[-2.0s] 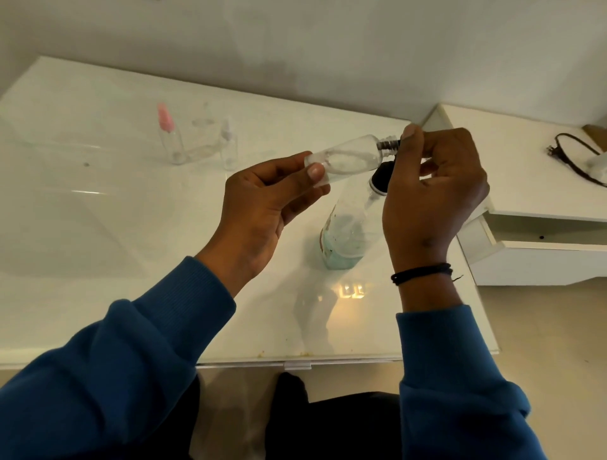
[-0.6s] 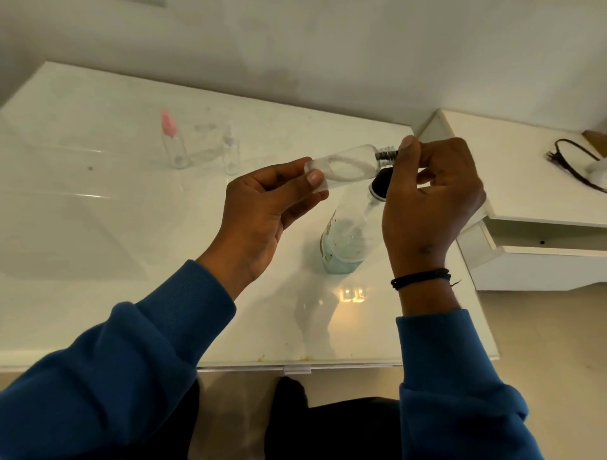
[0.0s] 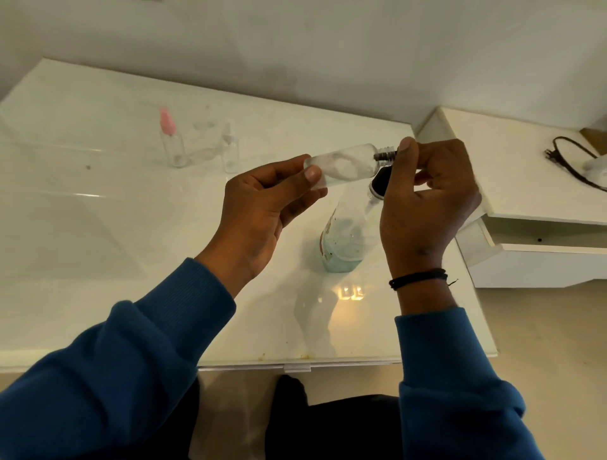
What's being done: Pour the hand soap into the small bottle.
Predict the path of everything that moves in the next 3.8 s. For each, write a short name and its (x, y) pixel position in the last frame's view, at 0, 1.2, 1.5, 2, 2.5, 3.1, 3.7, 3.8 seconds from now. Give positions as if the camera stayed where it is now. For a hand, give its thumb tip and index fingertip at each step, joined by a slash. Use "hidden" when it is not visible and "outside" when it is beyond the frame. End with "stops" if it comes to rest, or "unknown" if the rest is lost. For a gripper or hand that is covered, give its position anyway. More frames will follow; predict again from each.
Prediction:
small clear plastic bottle: (344, 165) (347, 160) (343, 159) (346, 158) (344, 162) (346, 159) (356, 157) (345, 158)
left hand: (311, 171)/(312, 159) (313, 168)/(315, 153) (310, 165)/(312, 150) (313, 166)/(315, 150) (313, 166)/(313, 150) (315, 167)/(316, 154) (322, 166)/(323, 152) (314, 163)/(316, 149)
right hand: (411, 139)/(397, 162) (417, 130)/(408, 153) (411, 136)/(396, 159) (414, 132)/(405, 154) (410, 139)/(401, 165) (411, 123)/(411, 158) (417, 145)/(407, 111) (405, 155)/(375, 132)

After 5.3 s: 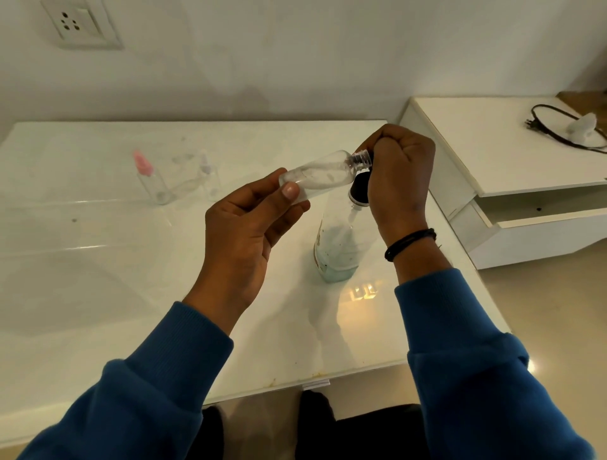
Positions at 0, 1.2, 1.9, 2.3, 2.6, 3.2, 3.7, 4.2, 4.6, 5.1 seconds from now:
left hand: (289, 187)/(290, 171) (289, 184)/(290, 170) (286, 183)/(289, 173) (284, 182)/(289, 175) (284, 181)/(291, 176) (282, 178)/(292, 178) (281, 176)/(294, 180) (285, 178)/(293, 182) stops

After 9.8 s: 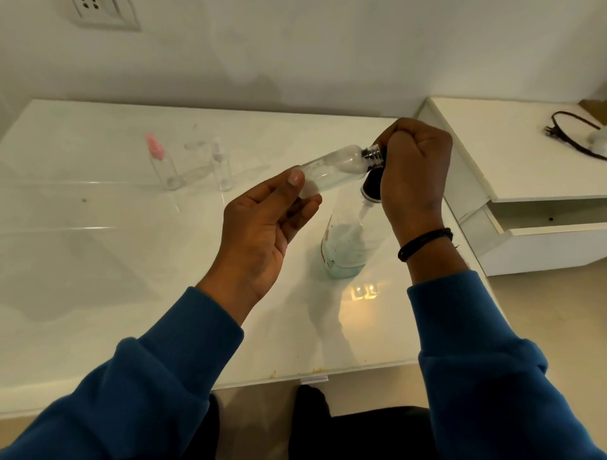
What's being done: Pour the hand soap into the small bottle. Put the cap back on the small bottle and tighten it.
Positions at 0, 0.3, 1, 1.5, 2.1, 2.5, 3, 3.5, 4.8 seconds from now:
small clear plastic bottle: (334, 169) (334, 171) (334, 172) (332, 173) (333, 180) (330, 185) (302, 157) (300, 147) (231, 179)
left hand: (294, 176)/(301, 171) (294, 177)/(301, 172) (295, 180)/(303, 175) (295, 182)/(303, 178) (297, 189)/(310, 186) (298, 200)/(314, 200) (276, 181)/(303, 183) (273, 168)/(306, 173) (242, 183)/(224, 161)
right hand: (393, 151)/(373, 155) (391, 150)/(373, 157) (393, 148)/(378, 155) (389, 148)/(373, 153) (397, 146)/(374, 148) (403, 134)/(378, 130) (318, 93)/(333, 118) (298, 84)/(320, 102) (242, 254)/(256, 249)

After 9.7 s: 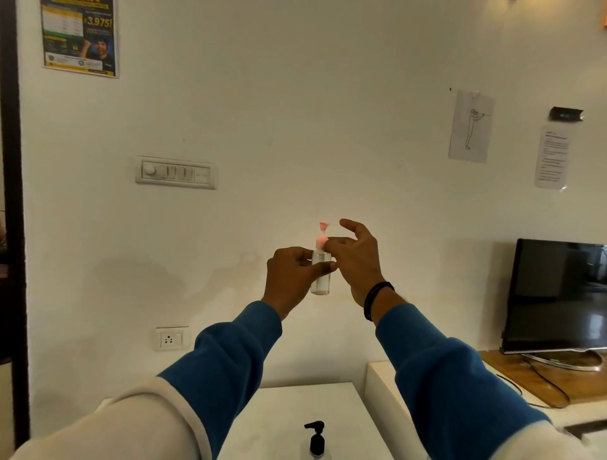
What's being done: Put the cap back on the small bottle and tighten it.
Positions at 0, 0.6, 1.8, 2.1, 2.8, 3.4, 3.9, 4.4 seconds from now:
small clear plastic bottle: (322, 270) (320, 271) (324, 263) (325, 264) (318, 272) (295, 306) (265, 373) (263, 438)
pink pump cap with tube: (322, 236) (321, 236) (331, 221) (332, 223) (320, 233) (295, 276) (266, 353) (266, 419)
left hand: (332, 257)/(317, 254) (330, 260)/(317, 256) (330, 255)/(332, 259) (332, 259)/(332, 259) (323, 266)/(323, 275) (300, 303)/(298, 296) (261, 374)/(267, 374) (258, 437)/(264, 435)
right hand: (321, 240)/(340, 221) (318, 240)/(336, 221) (328, 228)/(320, 231) (329, 228)/(321, 235) (315, 238)/(308, 246) (293, 278)/(294, 276) (259, 369)/(263, 362) (261, 433)/(263, 423)

